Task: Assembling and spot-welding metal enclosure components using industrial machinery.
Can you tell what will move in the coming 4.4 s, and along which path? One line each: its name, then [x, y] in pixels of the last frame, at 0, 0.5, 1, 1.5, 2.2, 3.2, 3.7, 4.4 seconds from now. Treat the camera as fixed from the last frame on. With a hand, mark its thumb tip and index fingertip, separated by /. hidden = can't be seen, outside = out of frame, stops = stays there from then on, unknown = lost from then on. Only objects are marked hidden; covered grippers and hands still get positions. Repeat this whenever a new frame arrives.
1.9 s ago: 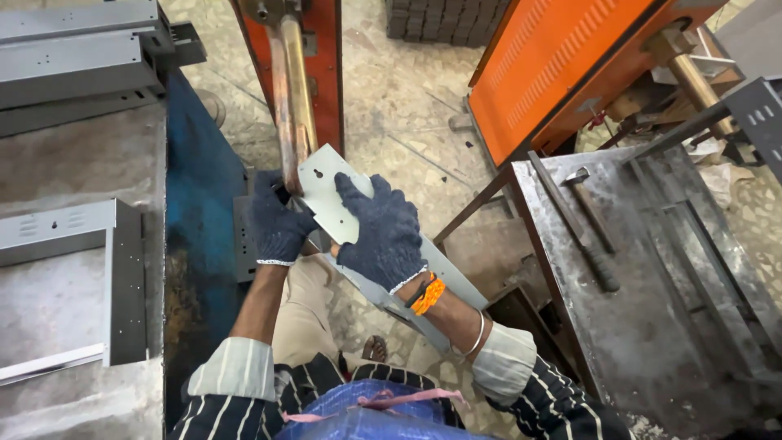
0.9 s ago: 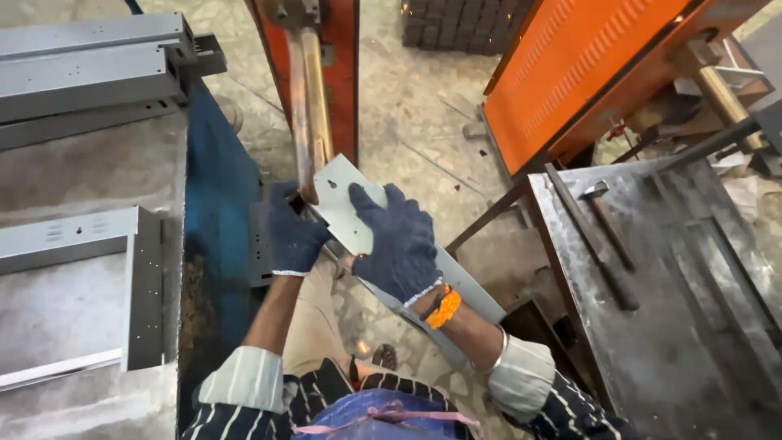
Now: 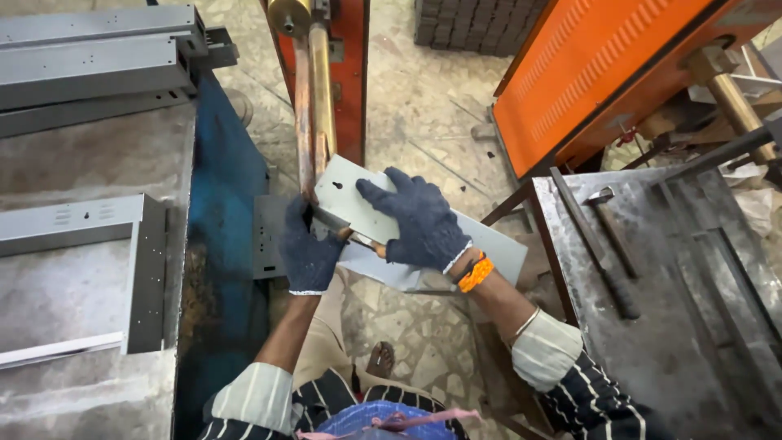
gray sheet-metal enclosure frame: [409, 251] [414, 232] [400, 254] [381, 272] [395, 289] [334, 306] [341, 309] [383, 282]
left hand: [354, 230]/[311, 198] [359, 234]/[318, 209] [353, 232]/[295, 184] [339, 240]/[311, 194] [303, 255]/[305, 227] [309, 250]/[315, 255] [385, 261]/[378, 274] [235, 224]/[244, 221]
right hand: [372, 247]/[361, 186] [388, 247]/[361, 188] [367, 256]/[362, 192] [346, 265]/[370, 189] [346, 285]/[361, 198] [479, 299]/[506, 237] [389, 303]/[389, 297] [460, 304]/[475, 283]

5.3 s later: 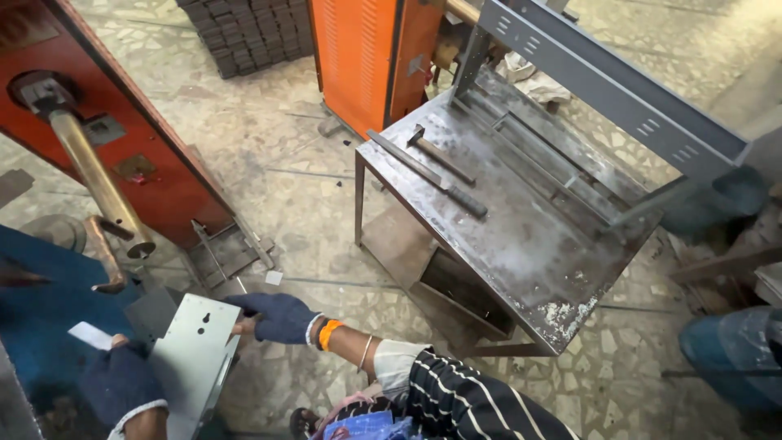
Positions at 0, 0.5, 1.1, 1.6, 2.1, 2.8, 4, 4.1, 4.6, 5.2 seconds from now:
gray sheet-metal enclosure frame: [195, 367] [135, 400] [152, 354] [131, 372] [82, 382] [106, 384] [80, 393] [79, 393] [80, 385] [77, 383]
small flat metal strip: [92, 336] outside [13, 330] [25, 305] [84, 301] [120, 248] [103, 257] [98, 258] [102, 249] [107, 251]
left hand: [123, 341]/[133, 350] [19, 376]/[42, 379] [36, 329]/[50, 328] [62, 315]/[79, 317] [94, 312]/[85, 316] [72, 321]/[55, 305] [35, 317]/[34, 311] [31, 319]/[27, 313] stops
right hand: [229, 330]/[222, 303] [137, 323]/[139, 285] [114, 273]/[121, 238] [133, 294]/[121, 276] [83, 287]/[82, 266] [142, 243]/[125, 237] [92, 265]/[67, 254] [93, 266]/[70, 257] [86, 259]/[67, 248] [90, 261]/[74, 250]

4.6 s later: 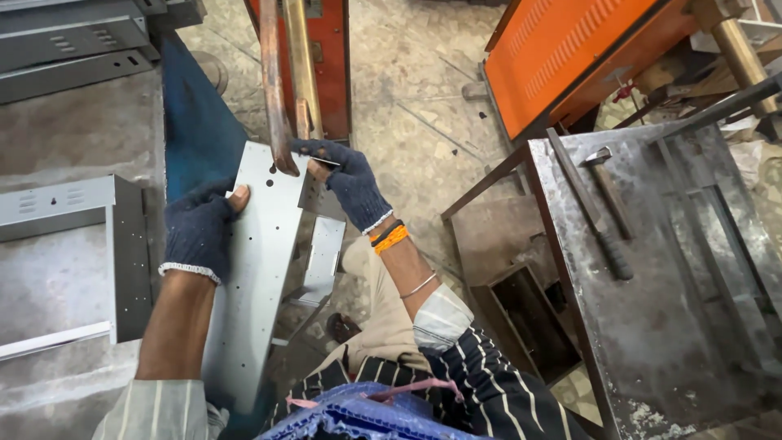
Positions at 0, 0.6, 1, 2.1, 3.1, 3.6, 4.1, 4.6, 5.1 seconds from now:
right hand: [308, 164]/[297, 146] [309, 167]/[301, 150] [301, 220]/[303, 150] [298, 215]/[304, 154] [295, 215]/[302, 156] [301, 218]/[304, 158] [294, 209]/[307, 153] stops

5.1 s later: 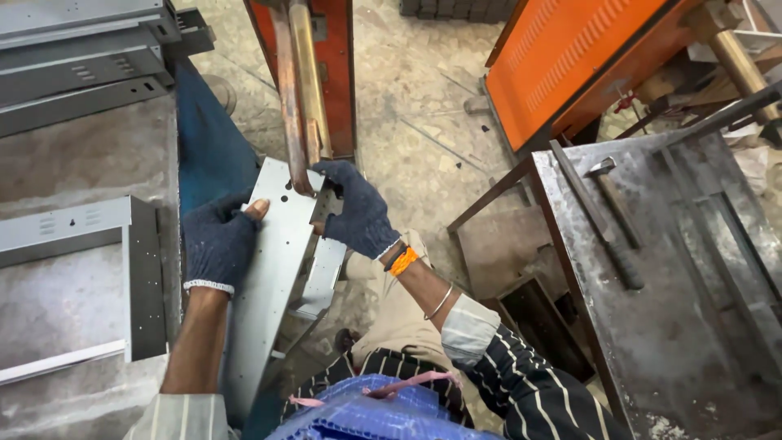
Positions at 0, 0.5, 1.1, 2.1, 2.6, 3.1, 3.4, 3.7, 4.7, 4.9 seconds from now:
gray sheet-metal enclosure frame: [269, 284] [270, 269] [274, 265] [265, 266] [250, 265] [212, 252] [215, 258] [231, 268] [371, 338] [410, 340]
small flat metal strip: hidden hidden hidden hidden hidden hidden hidden hidden [403, 234] [470, 266]
left hand: [263, 204]/[254, 197] [268, 190]/[259, 186] [269, 189]/[259, 185] [266, 193]/[255, 187] [261, 193]/[251, 185] [259, 179]/[251, 175] [261, 184]/[253, 180] [260, 194]/[250, 192] [406, 258]/[400, 227] [460, 273]/[458, 259]
right hand: [312, 225]/[318, 166] [310, 207]/[326, 155] [316, 212]/[331, 160] [315, 220]/[325, 166] [304, 225]/[322, 169] [313, 233]/[323, 175] [320, 238]/[329, 188] [339, 231]/[332, 184] [485, 230]/[480, 220] [495, 265]/[487, 254]

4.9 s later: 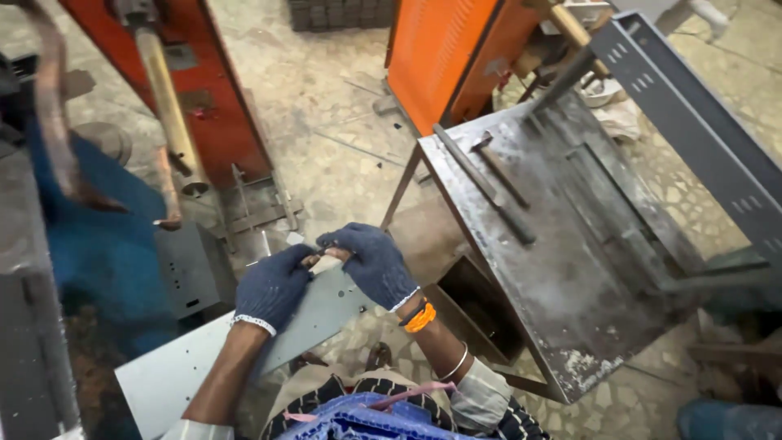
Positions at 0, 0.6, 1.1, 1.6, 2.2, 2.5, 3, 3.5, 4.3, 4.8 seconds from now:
gray sheet-metal enclosure frame: [250, 342] [292, 291] [440, 311] [590, 226] [612, 170] [613, 172] [599, 171] stops
gray sheet-metal enclosure frame: [27, 354] hidden hidden hidden hidden hidden hidden hidden outside outside
small flat metal strip: [315, 257] [370, 205] [314, 134] [378, 147] [433, 145] [427, 153] [417, 158] [320, 198] hidden hidden
left hand: [311, 265]/[313, 253] [359, 222]/[353, 238] [310, 150]/[321, 158] [378, 159]/[385, 163] [435, 159]/[439, 168] [428, 164]/[431, 164] [418, 171]/[422, 158] [324, 211]/[326, 195] outside [22, 330]/[14, 342]
right hand: [332, 249]/[324, 240] [399, 317]/[411, 306] [421, 272]/[456, 288] [566, 140]/[604, 146] [587, 109]/[604, 110] [586, 112]/[605, 110] [613, 97]/[631, 85] [366, 182]/[364, 176] [176, 303]/[179, 292] [203, 292]/[207, 284]

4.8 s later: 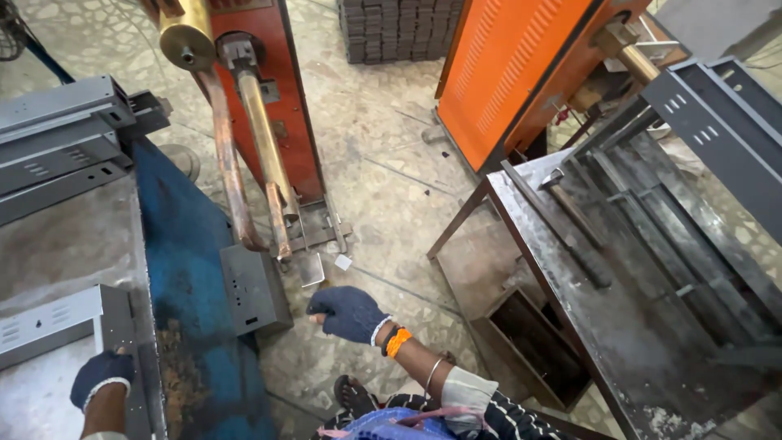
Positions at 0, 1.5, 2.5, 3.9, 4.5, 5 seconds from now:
gray sheet-metal enclosure frame: [59, 373] [237, 362] [427, 261] [365, 295] [329, 320] [347, 307]
small flat metal strip: hidden hidden hidden [296, 307] [271, 315] [238, 259]
left hand: [127, 343]/[117, 354] [338, 289]/[334, 281] [394, 265]/[405, 257] [331, 309]/[338, 305] [299, 326]/[304, 324] [235, 271]/[233, 262]
right hand: [314, 320]/[315, 311] [342, 278]/[334, 291] [436, 246]/[417, 218] [350, 265]/[343, 251] [294, 317]/[305, 231] [311, 315]/[313, 241]

